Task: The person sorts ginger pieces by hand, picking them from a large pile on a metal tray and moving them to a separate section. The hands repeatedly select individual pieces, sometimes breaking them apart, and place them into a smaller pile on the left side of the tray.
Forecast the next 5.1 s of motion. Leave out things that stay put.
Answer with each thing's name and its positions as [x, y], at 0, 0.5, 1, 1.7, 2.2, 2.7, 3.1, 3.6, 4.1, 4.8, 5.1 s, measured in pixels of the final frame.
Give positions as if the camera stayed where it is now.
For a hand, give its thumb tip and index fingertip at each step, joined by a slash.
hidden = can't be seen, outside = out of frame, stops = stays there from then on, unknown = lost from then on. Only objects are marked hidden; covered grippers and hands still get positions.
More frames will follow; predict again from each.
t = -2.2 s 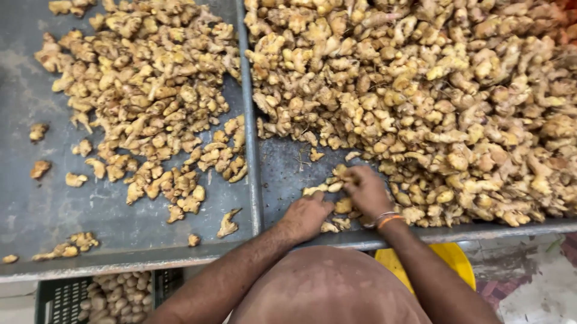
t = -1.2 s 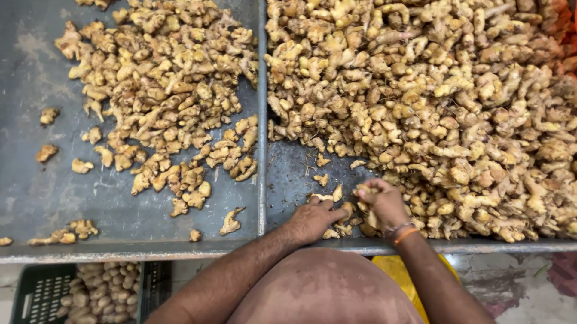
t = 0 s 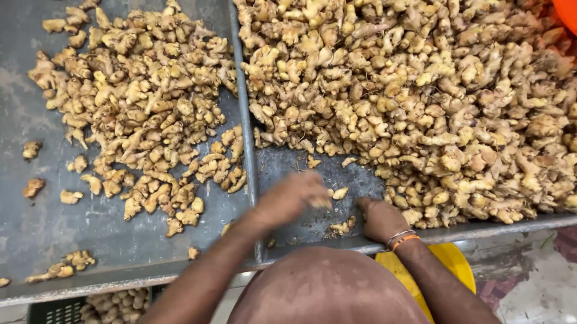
small pale ginger pieces: [336, 193] [336, 193] [328, 188] [323, 191] [319, 194] hidden hidden hidden hidden hidden hidden
small ginger scraps: [341, 227] [341, 227] [334, 230] [357, 182] [335, 189] hidden hidden hidden hidden hidden hidden
left hand: [317, 191]/[322, 197] [292, 182]/[306, 168] [321, 199]/[333, 196] [292, 200]/[295, 194] [310, 183]/[320, 189] [229, 107]/[208, 86] [403, 189]/[426, 172] [438, 169]/[469, 164] [369, 204]/[391, 174] [328, 226]/[342, 210] [311, 213]/[320, 211]
right hand: [370, 221]/[360, 205] [315, 133]/[315, 113] [341, 229]/[338, 218] [364, 182]/[352, 178] [332, 194]/[335, 184] [408, 232]/[402, 227] outside [408, 206]/[462, 180] [379, 206]/[405, 187] [364, 218]/[362, 204] [377, 201]/[377, 183]

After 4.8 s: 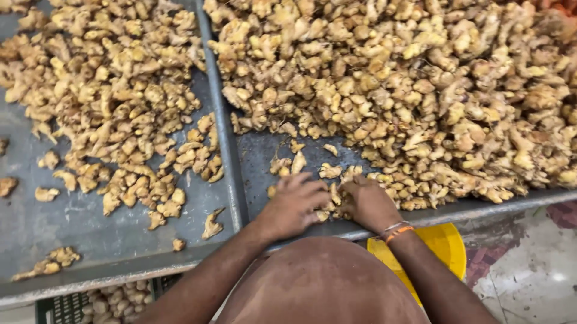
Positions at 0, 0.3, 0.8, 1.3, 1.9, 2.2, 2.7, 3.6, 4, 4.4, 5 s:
bunch of ginger with a long pale piece: [290, 165] [290, 165] [290, 165] [290, 165] [289, 168] [289, 176] [285, 175] [288, 182] [69, 22] hidden hidden
left hand: [312, 215]/[326, 199] [295, 203]/[304, 201] [277, 214]/[288, 208] [288, 200]/[299, 182] [275, 186]/[274, 168] [282, 179]/[272, 163] [282, 171]/[285, 149] [273, 162]/[296, 159] [79, 36]/[103, 28] [292, 192]/[318, 181] [303, 197]/[313, 191]
right hand: [350, 205]/[347, 192] [362, 188]/[362, 169] [324, 205]/[320, 197] [364, 186]/[368, 179] [551, 70]/[551, 73] [315, 228]/[298, 205] [325, 202]/[325, 177] [298, 188]/[294, 160] [384, 159]/[390, 162] [380, 211]/[384, 206] [362, 190]/[369, 160]

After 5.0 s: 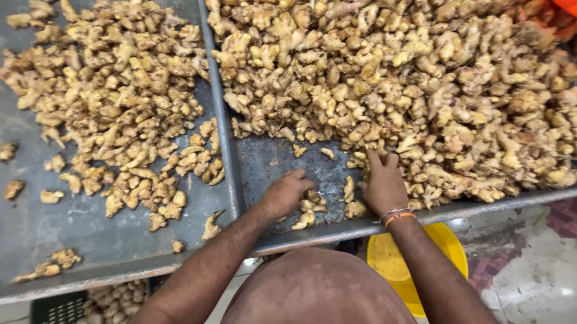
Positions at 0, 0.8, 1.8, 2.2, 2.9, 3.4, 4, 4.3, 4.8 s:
dark knobby ginger piece: [312, 196] [126, 57] hidden hidden hidden hidden hidden hidden hidden
yellowish ginger pieces: [355, 208] [354, 204] [277, 156] [220, 121] hidden hidden hidden hidden hidden
left hand: [303, 195]/[312, 189] [213, 114]/[218, 110] [300, 229]/[314, 222] [298, 221]/[312, 215] [195, 107]/[191, 88] [287, 153]/[276, 108] [308, 167]/[304, 126] [273, 190]/[283, 162] [265, 203]/[266, 143]
right hand: [361, 186]/[366, 157] [362, 183]/[351, 166] [354, 215]/[357, 208] [286, 138]/[286, 115] [333, 202]/[328, 195] [312, 139]/[318, 92] [299, 178]/[304, 138] [335, 203]/[339, 204] [297, 203]/[293, 195]

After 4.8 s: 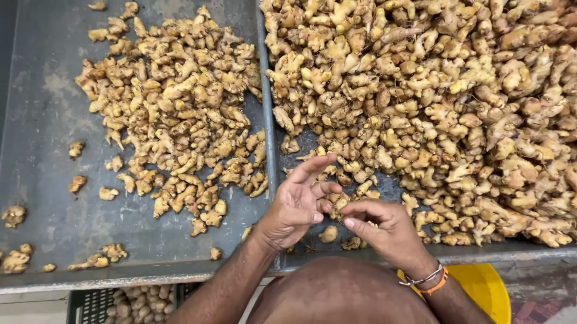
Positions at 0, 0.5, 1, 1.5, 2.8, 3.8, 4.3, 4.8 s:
left hand: [322, 218]/[326, 158] [327, 210]/[330, 164] [334, 209]/[330, 156] [333, 212]/[332, 152] [337, 208]/[328, 162] [331, 201]/[321, 156] [320, 203]/[308, 156] [303, 192]/[293, 154]
right hand: [349, 221]/[344, 212] [337, 224]/[333, 219] [346, 217]/[337, 211] [346, 217]/[342, 207] [381, 197]/[383, 214] [328, 222]/[326, 190] [357, 219]/[354, 195] [351, 227]/[355, 197]

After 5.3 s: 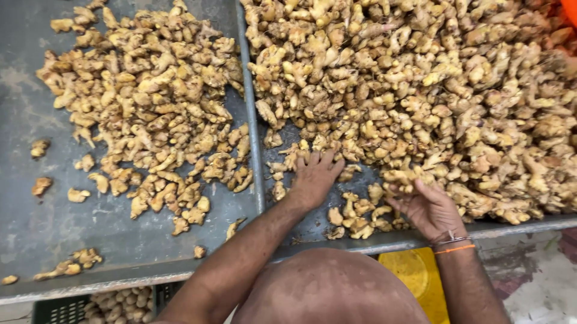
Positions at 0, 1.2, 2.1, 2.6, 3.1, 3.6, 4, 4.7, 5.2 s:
handful of tan ginger: [405, 179] [169, 58] hidden hidden hidden hidden hidden hidden hidden
chunky yellow ginger bunch: [376, 193] [376, 193] [382, 186] [375, 191] [370, 202] [350, 192] [253, 117] hidden hidden
short oval ginger knob: hidden hidden hidden hidden hidden [377, 183] [311, 103] [330, 125] [344, 143]
flat tan ginger piece: hidden hidden hidden hidden hidden hidden [312, 133] [319, 140] [327, 157]
left hand: [317, 180]/[340, 163] [200, 79]/[158, 40] [310, 170]/[309, 151] [300, 189]/[318, 178] [301, 187]/[318, 179] [345, 205]/[346, 176] [241, 109]/[247, 103] [295, 177]/[296, 173] [324, 173]/[322, 150]
right hand: [416, 181]/[408, 174] [388, 189]/[385, 175] [389, 192]/[390, 192] [359, 221]/[353, 202] [364, 212]/[365, 202] [370, 192]/[369, 186] [295, 117]/[294, 97] [324, 130]/[323, 124] [340, 149]/[338, 128]

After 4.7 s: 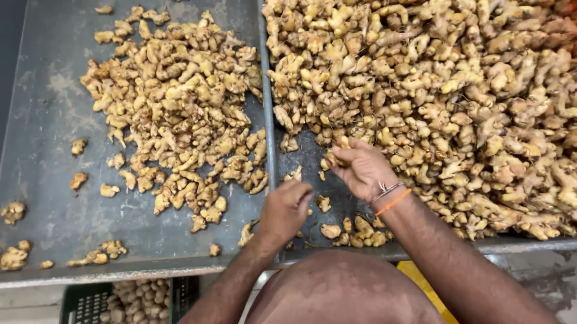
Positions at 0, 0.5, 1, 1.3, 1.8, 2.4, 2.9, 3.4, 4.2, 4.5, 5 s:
short oval ginger knob: [343, 143] [356, 162] [369, 203] [372, 164] [72, 115] stops
flat tan ginger piece: [332, 158] [339, 176] [282, 148] hidden hidden hidden hidden hidden hidden hidden hidden
handful of rough ginger pieces: [297, 211] [297, 211] [297, 211] [297, 211] [289, 201] [317, 209] [323, 213] [273, 138] hidden hidden hidden
ginger bunch with a rounded piece: [331, 231] [331, 231] [331, 231] [331, 231] [331, 231] [331, 231] [331, 231] [331, 231] [317, 241] [325, 219] [258, 148]
left hand: [307, 193]/[308, 189] [335, 190]/[334, 168] [273, 159]/[276, 147] [289, 187]/[300, 167] [301, 220]/[301, 205] [304, 211]/[312, 193] [316, 225]/[322, 209] [279, 153]/[275, 129] [303, 239]/[303, 233] [318, 214]/[318, 217] [218, 134]/[244, 125]
right hand: [337, 148]/[336, 143] [352, 168]/[350, 148] [376, 199]/[371, 193] [397, 172]/[390, 157] [351, 254]/[349, 222] [346, 250]/[346, 225] [333, 259]/[325, 233] [335, 245]/[333, 231] [331, 255]/[321, 231] [331, 226]/[328, 213] [360, 191]/[365, 166]

